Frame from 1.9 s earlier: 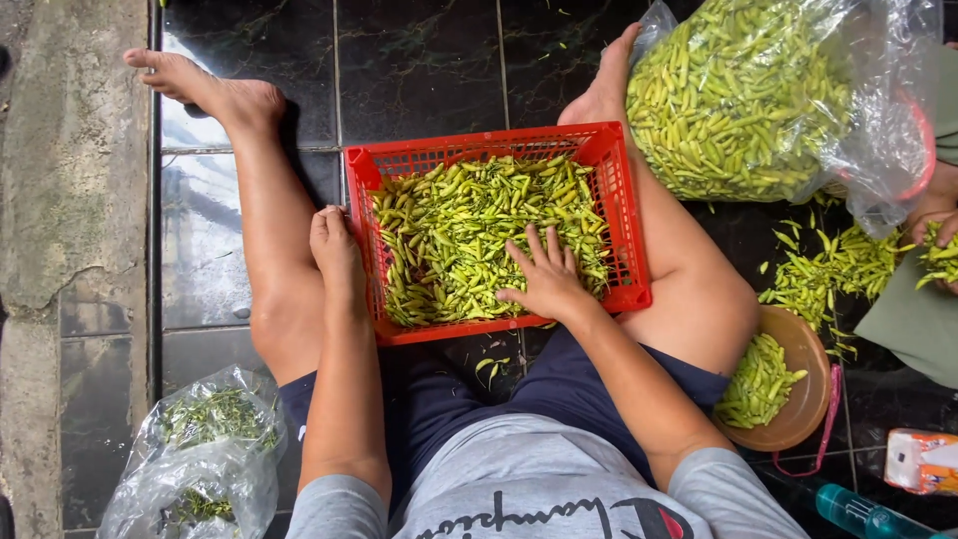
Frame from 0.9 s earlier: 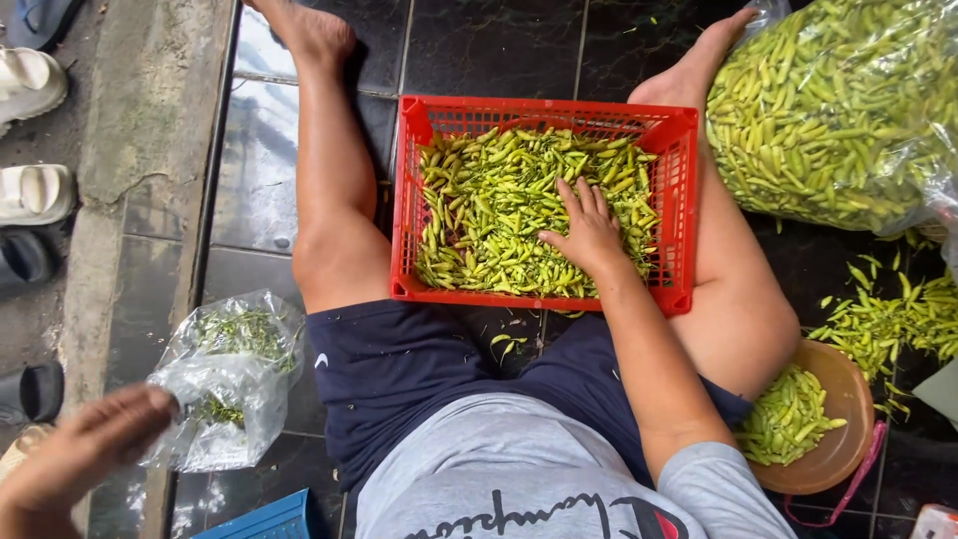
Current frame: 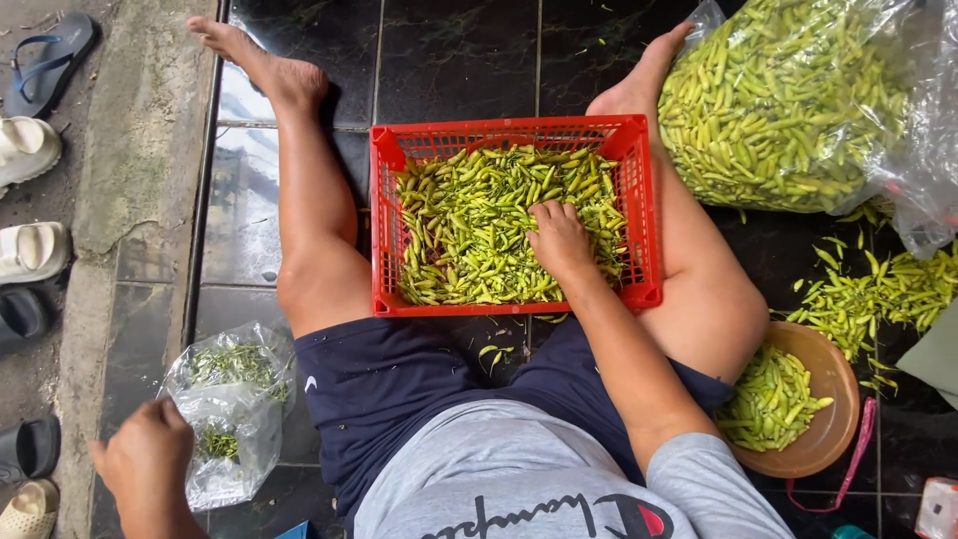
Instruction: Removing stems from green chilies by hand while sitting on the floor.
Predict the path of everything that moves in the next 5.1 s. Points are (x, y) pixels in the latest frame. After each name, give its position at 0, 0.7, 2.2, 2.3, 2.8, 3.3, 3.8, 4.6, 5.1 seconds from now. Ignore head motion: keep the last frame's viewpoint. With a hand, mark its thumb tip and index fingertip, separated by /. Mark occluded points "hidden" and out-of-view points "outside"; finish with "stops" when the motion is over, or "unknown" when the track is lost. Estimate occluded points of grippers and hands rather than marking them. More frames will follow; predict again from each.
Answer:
handful of green chilies: hidden hidden (531, 230) (525, 233) (537, 231) (542, 238) (519, 247) (539, 220) (540, 227)
left hand: (172, 408)/(169, 405) (217, 321)/(212, 323) (524, 229)/(523, 233) (521, 233)/(520, 237) (534, 237)/(534, 239) (531, 239)/(532, 240) (516, 224)/(519, 229) (528, 232)/(531, 240) (531, 241)/(534, 243)
right hand: (532, 231)/(533, 208) (539, 219)/(543, 203) (531, 231)/(528, 215) (528, 235)/(523, 223) (540, 225)/(537, 223) (549, 221)/(544, 224) (526, 241)/(528, 239) (549, 216)/(546, 211) (547, 221)/(544, 227)

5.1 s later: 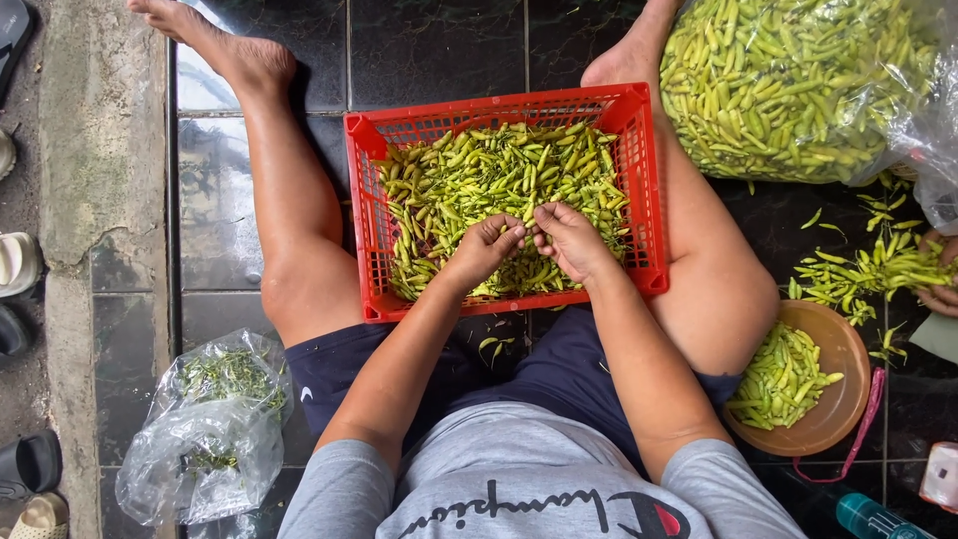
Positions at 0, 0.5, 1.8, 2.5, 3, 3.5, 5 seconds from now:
handful of green chilies: (530, 214) (532, 214) (516, 221) (540, 213) (550, 215) (531, 226) (553, 231)
left hand: (522, 230)/(525, 232) (520, 229)/(526, 225) (499, 223)/(506, 192) (511, 215)/(511, 219) (489, 209)/(513, 194) (492, 212)/(510, 195) (516, 225)/(523, 229)
right hand: (537, 207)/(534, 214) (556, 187)/(547, 197) (531, 211)/(526, 206) (531, 213)/(537, 190) (543, 210)/(545, 178) (517, 228)/(518, 220) (544, 205)/(539, 202)

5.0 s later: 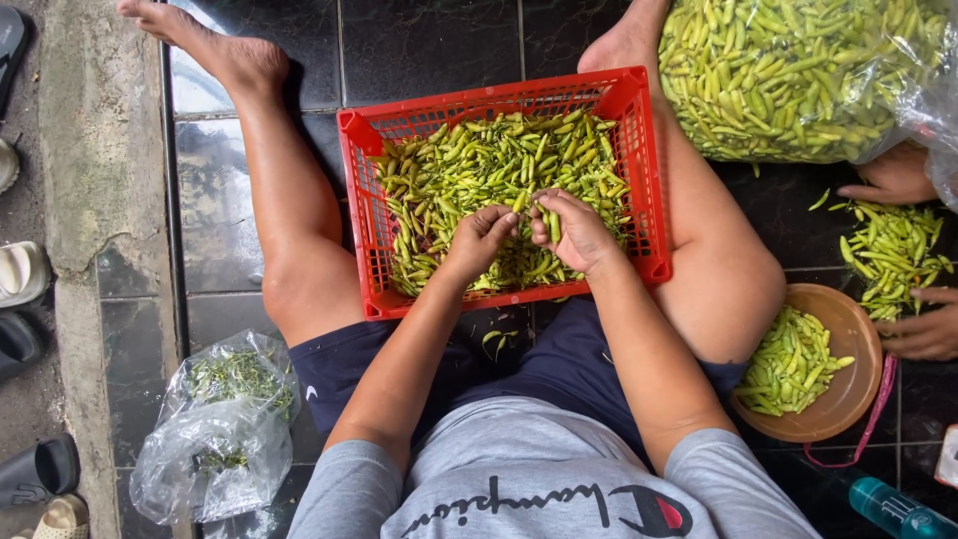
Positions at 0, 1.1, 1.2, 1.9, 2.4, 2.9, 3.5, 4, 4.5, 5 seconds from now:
handful of green chilies: (551, 223) (538, 219) (538, 220) (541, 227) (543, 233) (520, 217) (539, 241) (513, 252) (516, 235) (541, 235)
left hand: (514, 217)/(521, 221) (517, 233)/(517, 243) (515, 230)/(514, 242) (537, 294)/(537, 293) (514, 236)/(512, 226) (508, 230)/(513, 235) (522, 253)/(521, 255) (487, 209)/(492, 213) (495, 220)/(496, 221) (449, 275)/(457, 288)
right hand: (541, 196)/(536, 193) (520, 215)/(524, 216) (512, 223)/(523, 219) (545, 219)/(550, 211) (531, 235)/(536, 231) (516, 221)/(510, 220) (525, 215)/(530, 225) (496, 236)/(498, 238) (504, 232)/(501, 225) (542, 211)/(533, 213)

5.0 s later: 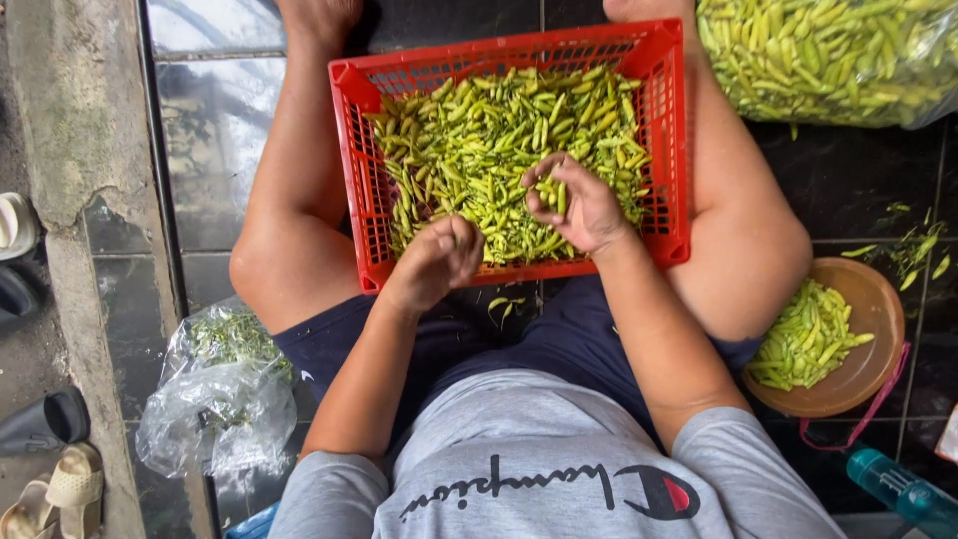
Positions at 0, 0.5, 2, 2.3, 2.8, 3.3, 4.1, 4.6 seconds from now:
handful of green chilies: (552, 193) (559, 196) (539, 195) (569, 175) (530, 176) (539, 176) (558, 177) hidden
left hand: (447, 242)/(456, 255) (495, 315)/(480, 305) (515, 204)/(515, 204) (478, 179)/(482, 187) (481, 189)/(486, 193) (491, 175)/(504, 182) (499, 189)/(506, 196) (475, 189)/(492, 191)
right hand: (555, 167)/(543, 167) (549, 164)/(540, 172) (524, 175)/(522, 177) (563, 137)/(560, 147) (521, 167)/(523, 164) (506, 184)/(508, 179) (551, 135)/(546, 150) (546, 172)/(547, 160)

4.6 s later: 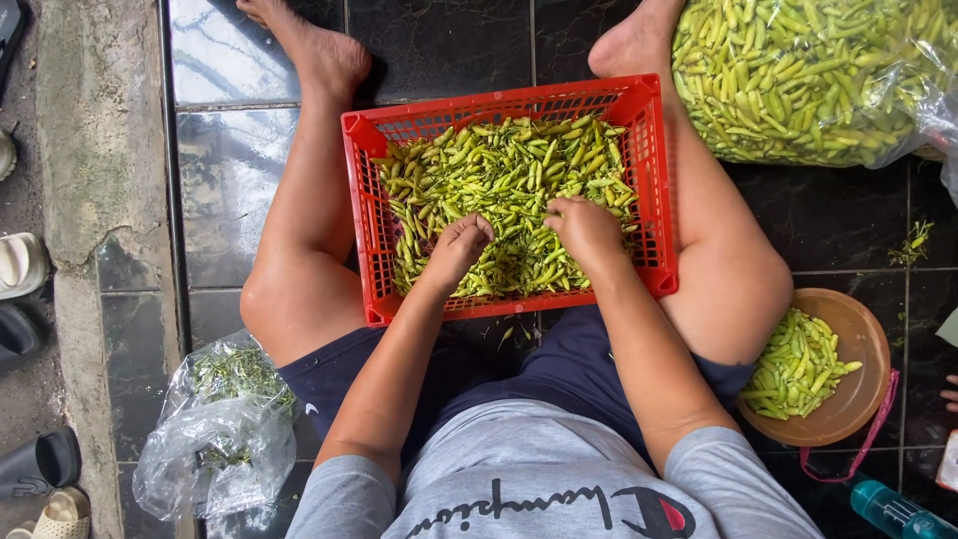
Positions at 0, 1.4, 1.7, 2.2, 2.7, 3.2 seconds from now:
handful of green chilies: hidden (571, 214) (545, 226) (523, 232) (571, 220) (554, 228)
left hand: (483, 235)/(498, 237) (497, 233)/(499, 250) (486, 238)/(502, 239) (504, 235)/(500, 237) (489, 230)/(491, 229) (495, 242)/(492, 241)
right hand: (546, 221)/(547, 211) (563, 188)/(560, 190) (533, 230)/(538, 224) (517, 239)/(518, 228) (562, 194)/(558, 202) (537, 207)/(531, 208)

